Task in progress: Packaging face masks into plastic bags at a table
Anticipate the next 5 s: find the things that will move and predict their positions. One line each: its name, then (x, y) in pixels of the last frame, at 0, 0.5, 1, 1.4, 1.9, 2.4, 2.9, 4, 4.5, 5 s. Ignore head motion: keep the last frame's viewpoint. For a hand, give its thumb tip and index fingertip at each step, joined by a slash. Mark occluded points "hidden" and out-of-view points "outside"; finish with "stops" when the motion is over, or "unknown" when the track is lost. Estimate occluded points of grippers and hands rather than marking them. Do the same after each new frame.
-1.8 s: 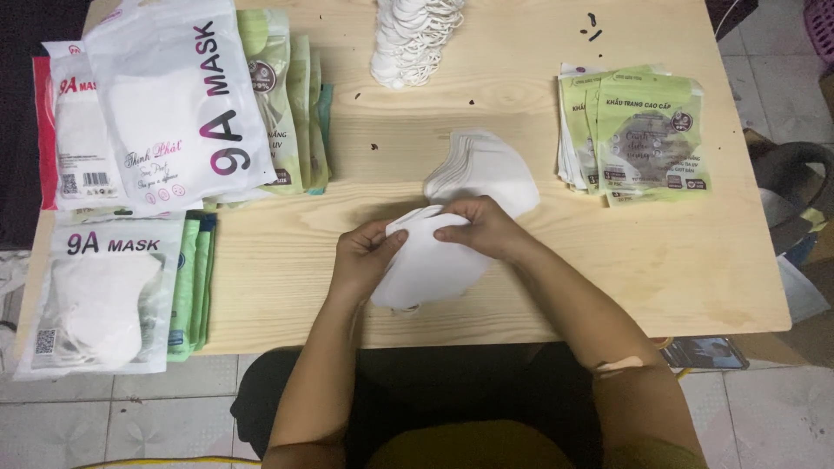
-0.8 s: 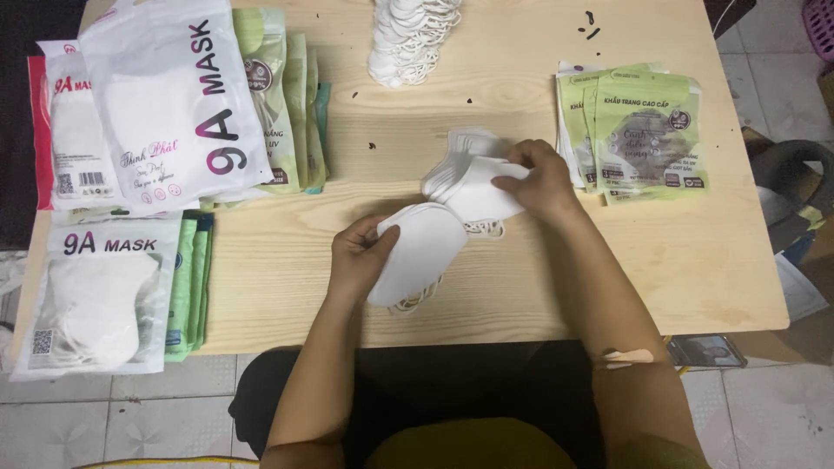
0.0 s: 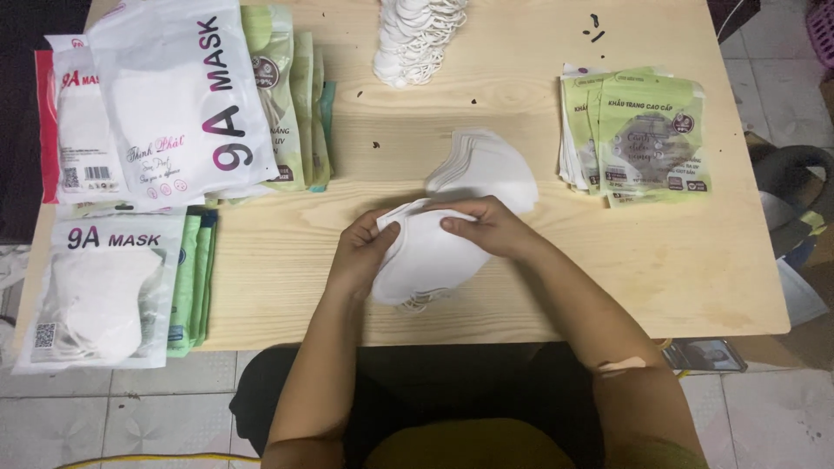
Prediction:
stack of white folded masks: (420, 253) (420, 254) (421, 255) (409, 254) (413, 257) (404, 268) (411, 259) (448, 264) (432, 220) (425, 244)
left hand: (397, 225)/(398, 214) (400, 223)/(406, 213) (405, 228)/(408, 219) (396, 224)/(401, 213) (390, 231)/(383, 207) (403, 224)/(404, 218) (446, 190)/(456, 191) (434, 260)/(427, 269) (409, 221)/(384, 185) (402, 203)/(429, 209)
right hand: (437, 223)/(425, 207) (439, 228)/(435, 217) (433, 222)/(433, 216) (444, 220)/(446, 213) (439, 219)/(428, 209) (431, 259)/(414, 229) (445, 258)/(445, 232) (474, 260)/(460, 209) (445, 233)/(453, 213) (447, 246)/(433, 235)

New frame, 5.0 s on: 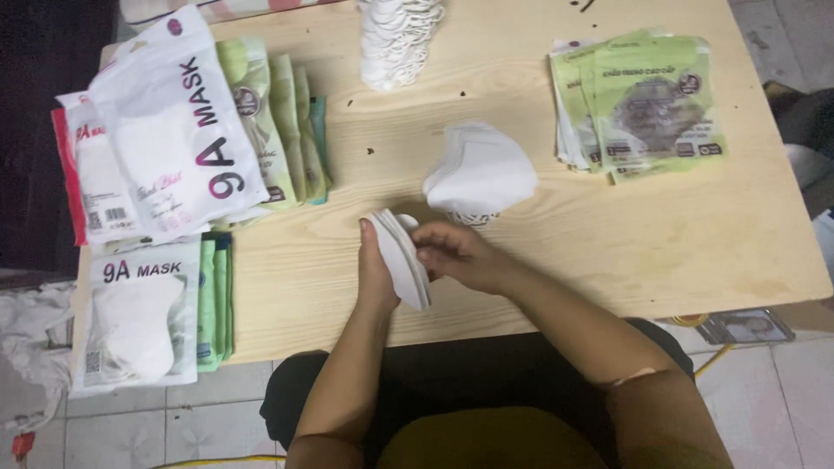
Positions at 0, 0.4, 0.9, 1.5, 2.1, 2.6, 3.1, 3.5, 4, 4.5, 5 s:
left hand: (371, 221)/(403, 221) (369, 224)/(417, 228) (374, 222)/(418, 227) (378, 228)/(423, 228) (373, 222)/(425, 221) (373, 224)/(423, 220) (375, 223)/(422, 216) stops
right hand: (421, 257)/(408, 248) (429, 252)/(416, 231) (423, 274)/(415, 249) (425, 258)/(401, 252) (426, 252)/(411, 248) (423, 254)/(407, 247) (427, 255)/(407, 232) (418, 273)/(410, 246) (418, 273)/(412, 246) (416, 276)/(409, 251) (422, 254)/(402, 241)

